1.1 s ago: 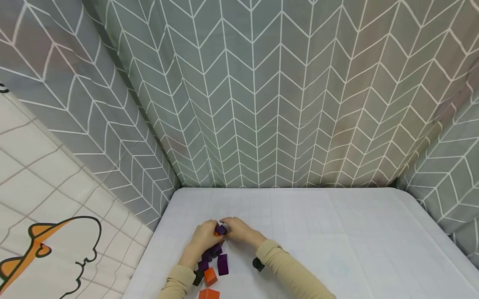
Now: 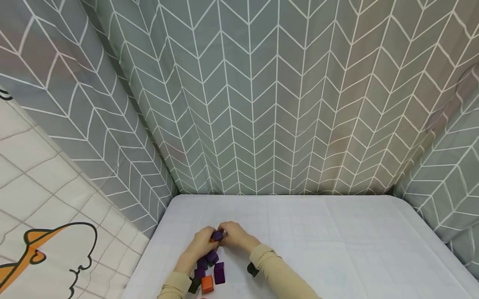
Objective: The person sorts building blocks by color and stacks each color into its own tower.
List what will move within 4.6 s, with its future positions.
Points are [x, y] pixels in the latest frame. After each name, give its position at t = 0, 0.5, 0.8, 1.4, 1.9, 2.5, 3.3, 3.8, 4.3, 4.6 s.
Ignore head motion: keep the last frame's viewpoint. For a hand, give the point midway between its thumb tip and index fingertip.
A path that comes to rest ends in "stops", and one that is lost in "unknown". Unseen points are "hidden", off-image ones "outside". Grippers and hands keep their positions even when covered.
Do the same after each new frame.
purple cube block: [218, 235] [224, 198] [239, 179] [278, 172] [303, 226] [309, 273] [310, 281] stops
left hand: [214, 242] [221, 204] [237, 183] [275, 176] [303, 232] [308, 281] [309, 289] [308, 290] [310, 291] [314, 272]
right hand: [216, 239] [222, 202] [239, 183] [278, 176] [303, 232] [309, 281] [309, 289] stops

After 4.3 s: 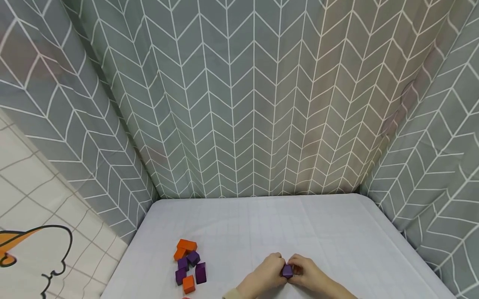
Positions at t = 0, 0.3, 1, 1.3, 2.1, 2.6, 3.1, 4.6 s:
purple cube block: [193, 258] [193, 258] [193, 258] [193, 258] [192, 256] [193, 256] [194, 256] [228, 222]
left hand: [286, 280] [290, 261] [231, 213] [203, 225] [191, 259] [193, 260] [194, 261] [228, 227]

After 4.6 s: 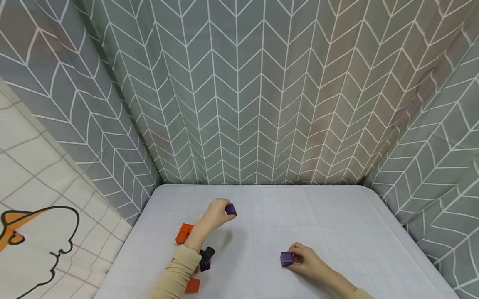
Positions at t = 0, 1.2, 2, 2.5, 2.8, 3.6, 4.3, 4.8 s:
purple cube block: [231, 210] [271, 255] [277, 258] stops
left hand: [231, 215] [274, 261] [279, 265] [279, 265] [280, 266] [282, 259] [241, 235] [194, 239]

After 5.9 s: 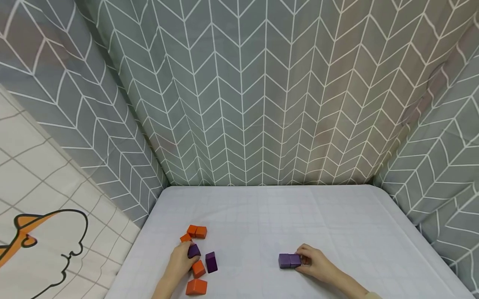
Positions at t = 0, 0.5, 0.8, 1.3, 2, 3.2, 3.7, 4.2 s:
purple cube block: [194, 251] [194, 251] [194, 248] [214, 226] [277, 238] [295, 256] stops
left hand: [193, 255] [194, 255] [194, 252] [216, 230] [280, 243] [296, 265] stops

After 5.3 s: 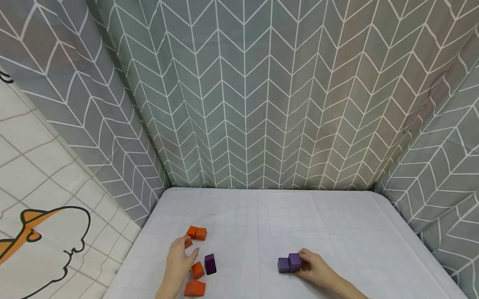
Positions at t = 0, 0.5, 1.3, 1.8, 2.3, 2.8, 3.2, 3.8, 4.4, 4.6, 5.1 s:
purple cube block: hidden [183, 265] [182, 266] [182, 265] [189, 237] [229, 226] [261, 238] [277, 250] [285, 258] stops
left hand: [192, 248] [182, 269] [182, 274] [180, 272] [189, 242] [231, 231] [264, 245] [280, 257] [285, 265] stops

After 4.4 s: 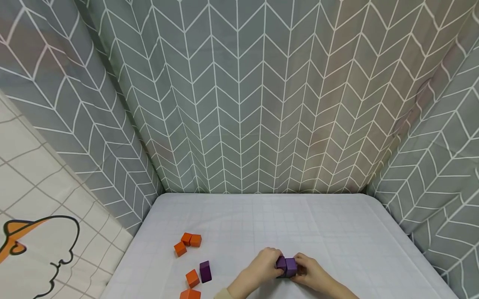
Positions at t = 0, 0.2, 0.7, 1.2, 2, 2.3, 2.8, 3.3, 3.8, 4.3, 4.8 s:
dark purple triangular block: [205, 272] [205, 272] [205, 272] [205, 272] [205, 272] [205, 272] [205, 272] [207, 271] [209, 267] [210, 266] [212, 263]
left hand: [282, 270] [282, 271] [282, 272] [281, 273] [256, 251] [233, 254] [206, 268] [204, 274] [204, 274] [204, 272] [207, 268]

